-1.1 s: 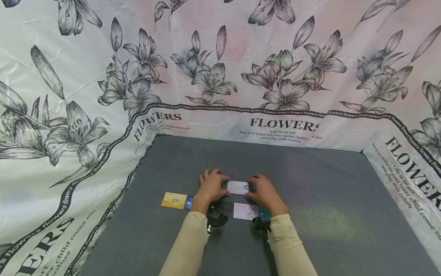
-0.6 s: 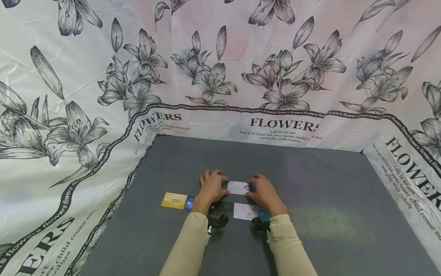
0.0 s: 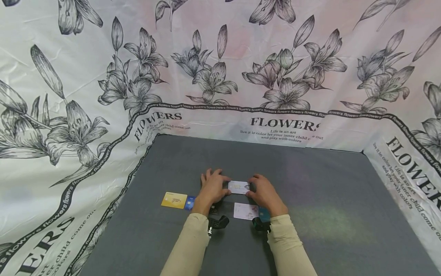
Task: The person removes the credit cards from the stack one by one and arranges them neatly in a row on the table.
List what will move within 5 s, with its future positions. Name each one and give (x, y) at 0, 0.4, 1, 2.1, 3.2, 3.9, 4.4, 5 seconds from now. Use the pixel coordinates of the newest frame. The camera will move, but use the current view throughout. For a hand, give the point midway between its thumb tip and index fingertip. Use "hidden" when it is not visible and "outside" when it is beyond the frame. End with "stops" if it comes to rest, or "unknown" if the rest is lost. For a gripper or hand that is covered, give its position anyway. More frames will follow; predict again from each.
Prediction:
white patterned credit card: (239, 187) (240, 185) (245, 183) (257, 183) (272, 189) (283, 193) (288, 197) (296, 203)
left hand: (235, 184) (236, 183) (240, 181) (251, 182) (266, 187) (276, 191) (281, 194) (289, 200)
right hand: (251, 186) (252, 185) (257, 183) (269, 184) (285, 190) (296, 194) (301, 197) (309, 203)

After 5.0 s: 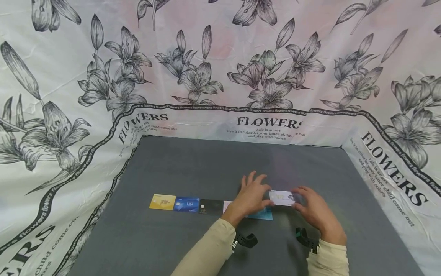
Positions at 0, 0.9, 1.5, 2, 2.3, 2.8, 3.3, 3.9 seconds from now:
white patterned credit card: (282, 198) (286, 208) (285, 211) stops
left hand: (275, 196) (280, 207) (279, 210) (279, 210) (279, 210) (279, 210) (273, 202) (243, 175)
right hand: (294, 197) (297, 207) (296, 210) (296, 211) (296, 211) (296, 212) (295, 206) (296, 190)

